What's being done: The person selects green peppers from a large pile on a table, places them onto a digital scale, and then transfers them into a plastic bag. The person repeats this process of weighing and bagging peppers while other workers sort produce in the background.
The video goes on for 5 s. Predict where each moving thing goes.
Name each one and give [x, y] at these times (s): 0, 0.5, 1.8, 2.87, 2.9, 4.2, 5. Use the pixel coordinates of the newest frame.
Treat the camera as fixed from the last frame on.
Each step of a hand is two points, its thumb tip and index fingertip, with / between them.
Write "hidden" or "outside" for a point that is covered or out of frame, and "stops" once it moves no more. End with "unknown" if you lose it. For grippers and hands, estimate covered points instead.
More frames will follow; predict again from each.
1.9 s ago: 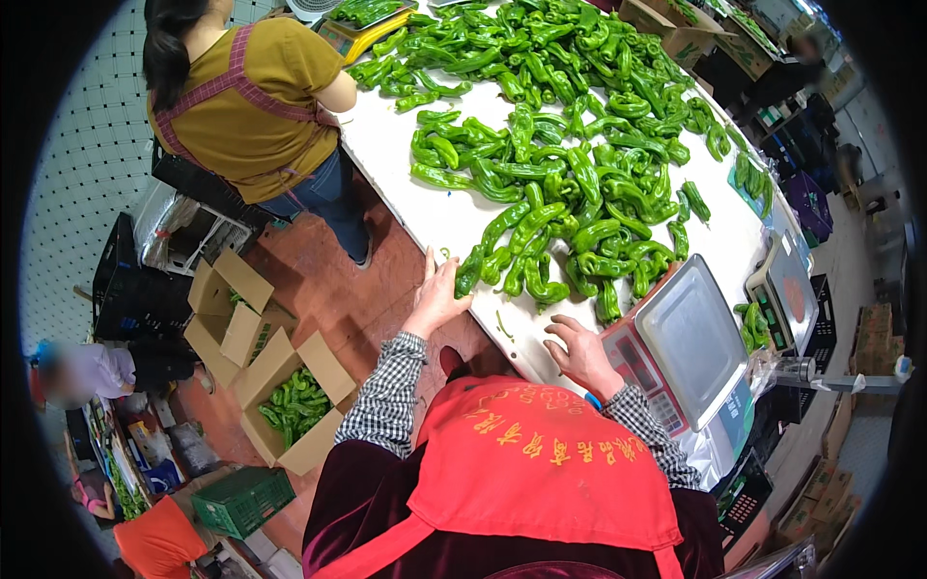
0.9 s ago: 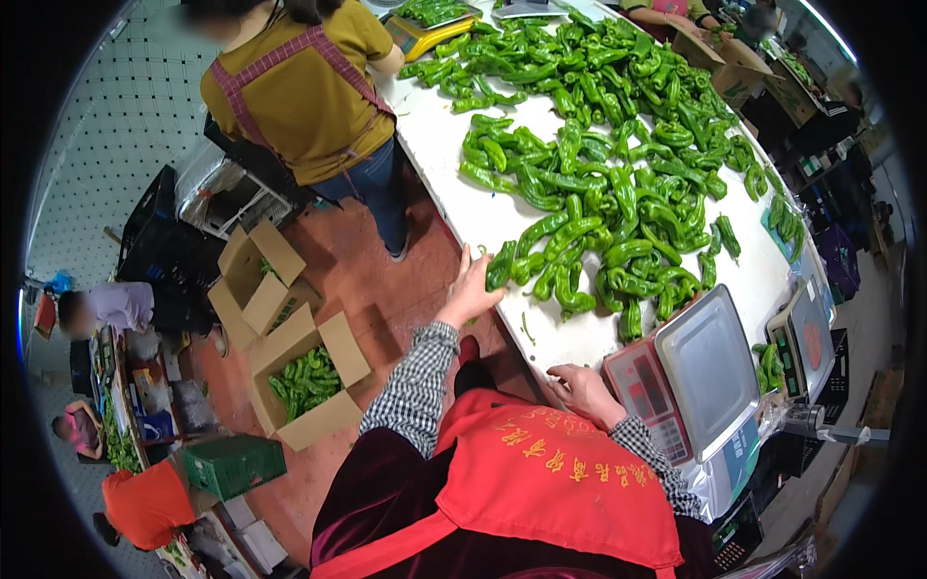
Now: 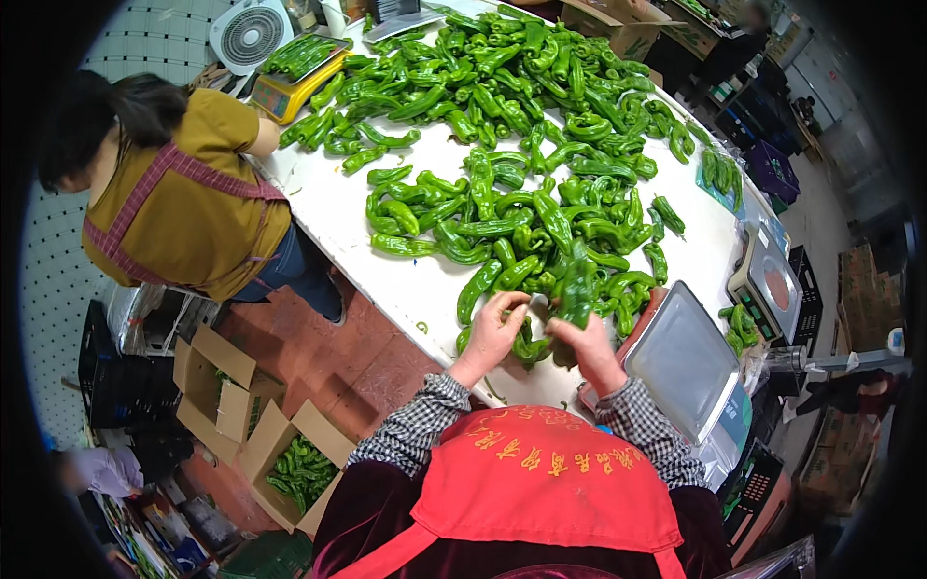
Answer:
large green pepper: [575, 289] [540, 217] [553, 219] [704, 339] [696, 361] stops
slender green pepper: hidden [483, 229] [483, 168] [671, 367] stops
long green pepper: hidden hidden hidden hidden hidden [610, 254] [634, 340]
thick glossy green pepper: [481, 185] [481, 185] [481, 185] [481, 185] [481, 185] [482, 171] [532, 217]
left hand: [523, 307]/[525, 298] [493, 239]/[497, 220] [477, 186]/[473, 184] [623, 333]/[630, 313] [615, 313]/[622, 290] [515, 204]/[497, 175] [516, 250]/[512, 217]
right hand: [553, 322]/[553, 307] [542, 242]/[553, 212] [548, 260]/[568, 213] [667, 345]/[684, 321] [661, 336]/[677, 310] [605, 270]/[593, 261] [628, 350]/[618, 335]

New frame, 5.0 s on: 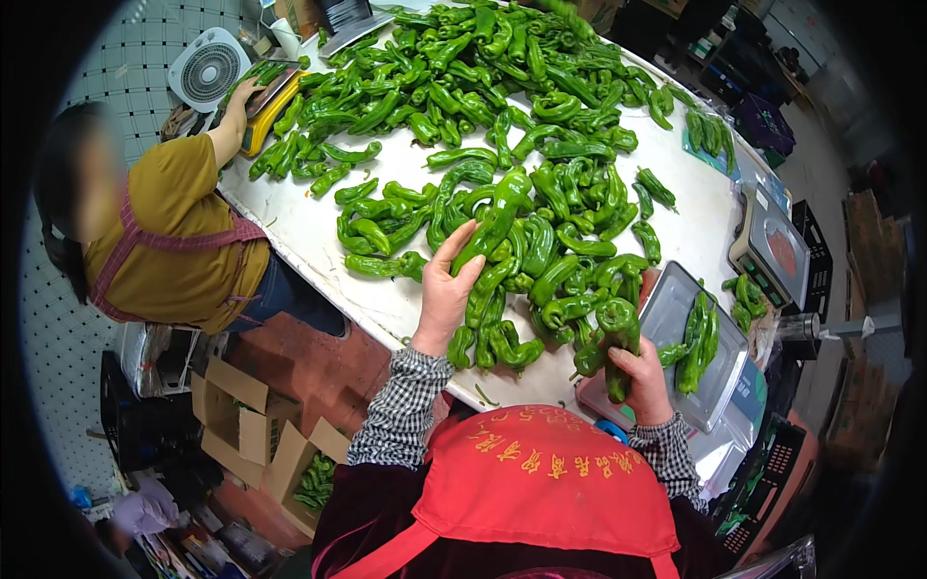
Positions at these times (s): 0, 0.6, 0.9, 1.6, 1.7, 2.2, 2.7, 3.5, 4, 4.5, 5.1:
long green pepper: [618, 340] [723, 373] [736, 372] [722, 353] stops
thick glossy green pepper: [492, 220] [552, 285] [581, 313] [638, 359] [647, 369] [636, 400] [620, 398] [614, 391] [512, 408] [419, 439] [411, 474]
left hand: [480, 258]/[472, 223] [513, 304]/[515, 274] [528, 325]/[535, 298] [575, 367]/[587, 335] [580, 375]/[596, 343] [580, 392]/[599, 364] [574, 388]/[592, 360] [570, 385]/[588, 360] [535, 391]/[534, 356] [455, 398]/[453, 386] [432, 425]/[436, 413]
right hand: [613, 350]/[603, 333] [713, 382]/[719, 360] [726, 379]/[749, 363] [681, 373]/[706, 346] [661, 375]/[687, 338] [624, 368]/[624, 341] [617, 363]/[617, 341] [612, 360]/[610, 340] [562, 362]/[553, 349] [458, 396]/[434, 396] [433, 424]/[412, 429]

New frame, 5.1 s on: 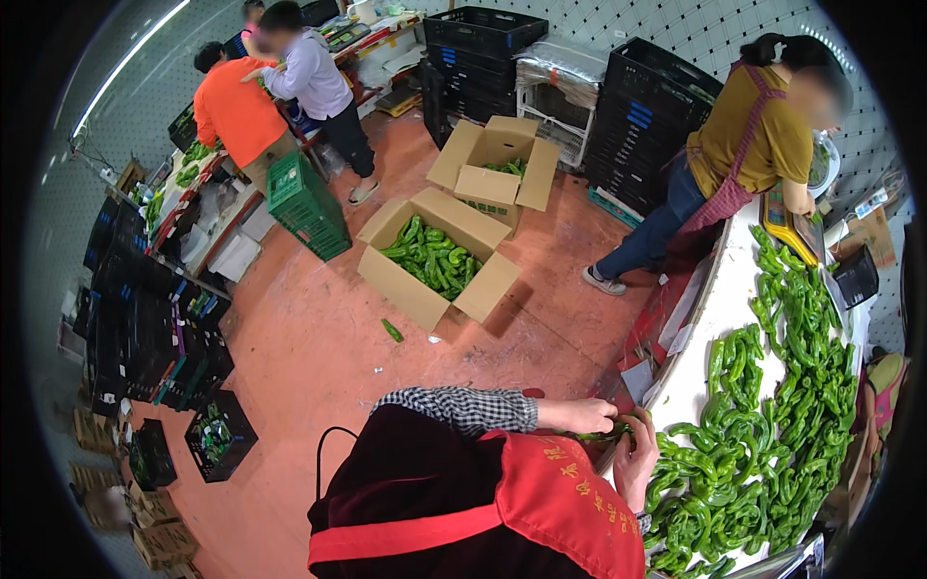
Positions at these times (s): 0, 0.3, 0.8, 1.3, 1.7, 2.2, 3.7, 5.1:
thick glossy green pepper: [613, 428] [605, 432] [608, 432] [628, 418] [641, 436] [650, 449] [655, 456] [652, 459]
left hand: [609, 428]/[608, 427] [607, 428]/[604, 429] [608, 430]/[604, 431] [620, 419]/[632, 418] [634, 435]/[645, 432] [640, 449]/[649, 441] [648, 460]/[655, 447] [645, 461]/[650, 450]
right hand: [631, 438]/[628, 419] [627, 441]/[625, 420] [629, 441]/[627, 422] [648, 426]/[651, 406] [660, 446]/[669, 425] [659, 459]/[669, 444] [658, 467]/[670, 457] [655, 470]/[666, 459]

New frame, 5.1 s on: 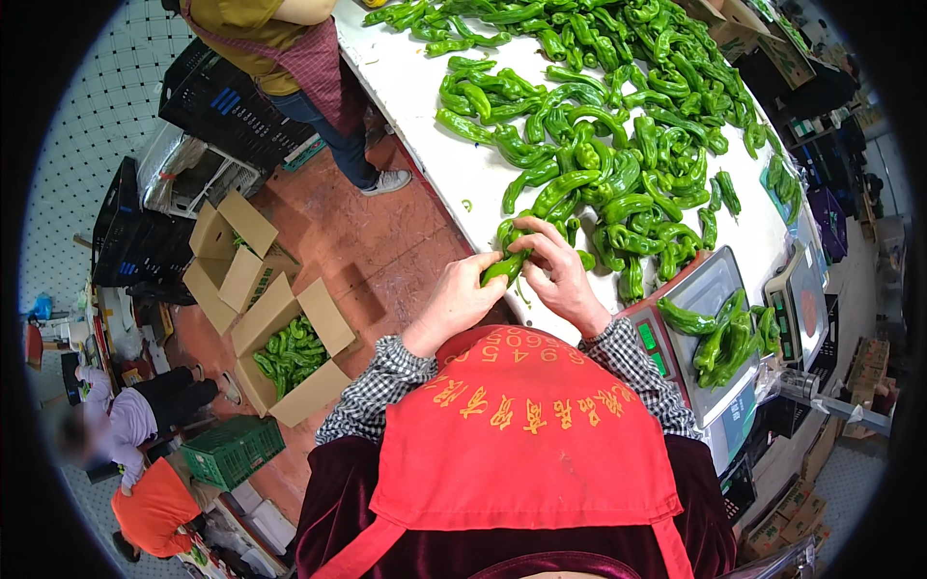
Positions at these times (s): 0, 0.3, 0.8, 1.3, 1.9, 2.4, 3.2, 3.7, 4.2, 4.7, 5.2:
thick glossy green pepper: [505, 266] [506, 267] [516, 271] [512, 285] [589, 273] [722, 356] [733, 384] stops
curved green pepper: hidden hidden hidden hidden [629, 242] [629, 242] [629, 242] [629, 242] [636, 245] [700, 252] [711, 294]
left hand: [503, 277]/[500, 258] [504, 278]/[500, 259] [518, 274]/[520, 275] [505, 256]/[516, 276] [565, 292]/[578, 252] [603, 246]/[615, 219] [612, 221]/[607, 174] [593, 259]/[597, 228] [602, 264]/[624, 235] [674, 272]/[685, 249] [659, 270]/[668, 261]
right hand: [523, 267]/[515, 249] [526, 266]/[516, 249] [527, 252]/[535, 210] [542, 244]/[538, 221] [650, 278]/[636, 261] [721, 391]/[734, 385] [717, 422]/[718, 415] [705, 407]/[706, 399] [690, 381]/[689, 375] [683, 409]/[682, 401] [665, 443]/[666, 436]

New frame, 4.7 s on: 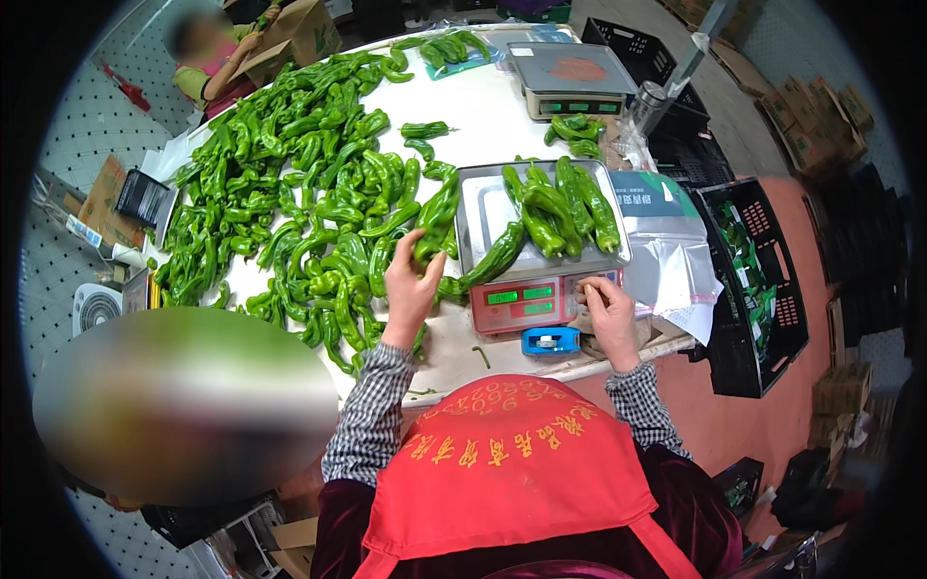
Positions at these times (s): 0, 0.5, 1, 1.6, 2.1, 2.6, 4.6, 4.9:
curved green pepper: [436, 219] [486, 216] stops
clear plastic bag with teal label: [663, 239] [663, 239] [663, 239] [666, 245] [679, 233] [497, 222] [325, 315] [344, 331]
left hand: [443, 258]/[426, 235] [441, 266]/[437, 252] [416, 323]/[410, 310] [418, 329]/[413, 317] [418, 327]/[415, 317] [497, 329]/[487, 291] [371, 345]/[361, 329] [382, 339]/[375, 330]
right hand: [590, 287]/[582, 285] [628, 306]/[622, 302] [636, 291]/[649, 277] [650, 284]/[650, 284] [678, 245]/[668, 249] [489, 319]/[463, 284] [420, 379]/[401, 365] [437, 371]/[430, 361]

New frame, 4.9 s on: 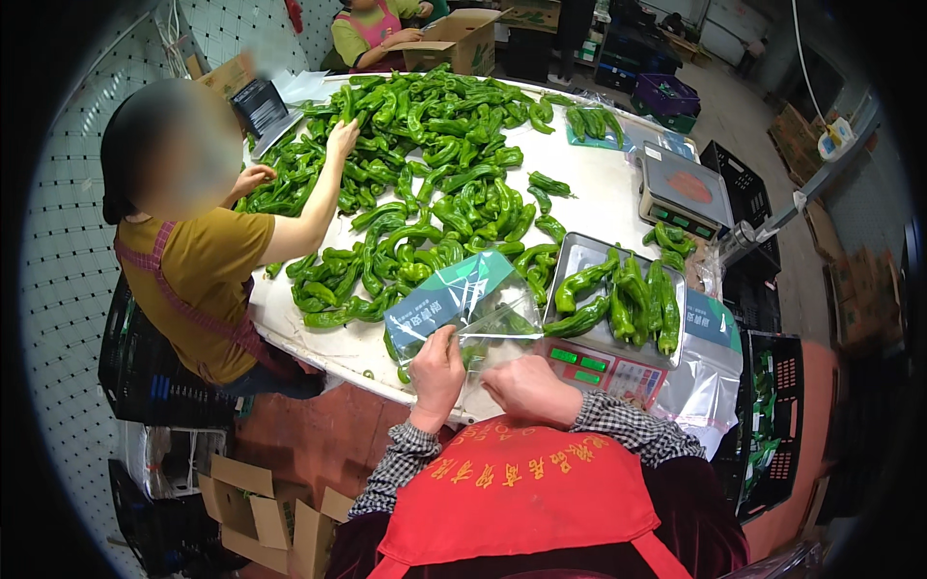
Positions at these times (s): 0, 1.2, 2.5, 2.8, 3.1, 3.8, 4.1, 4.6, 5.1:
clear plastic bag with teal label: [463, 311] [321, 368] [336, 450] [313, 404] [316, 388] [398, 326] [453, 313] [463, 311] [463, 321]
left hand: [456, 339]/[454, 329] [345, 398]/[332, 390] [339, 418]/[331, 413] [352, 412]/[338, 405] [370, 409]/[353, 400] [441, 385]/[443, 368] [453, 346]/[454, 333] [459, 340]/[460, 331] [458, 347]/[458, 338]
right hand: [490, 388]/[487, 376] [373, 375]/[340, 347] [388, 429]/[366, 432] [361, 400]/[335, 380] [365, 391]/[340, 365] [431, 372]/[416, 317] [521, 370]/[513, 350] [649, 320]/[669, 298] [640, 324]/[657, 276]

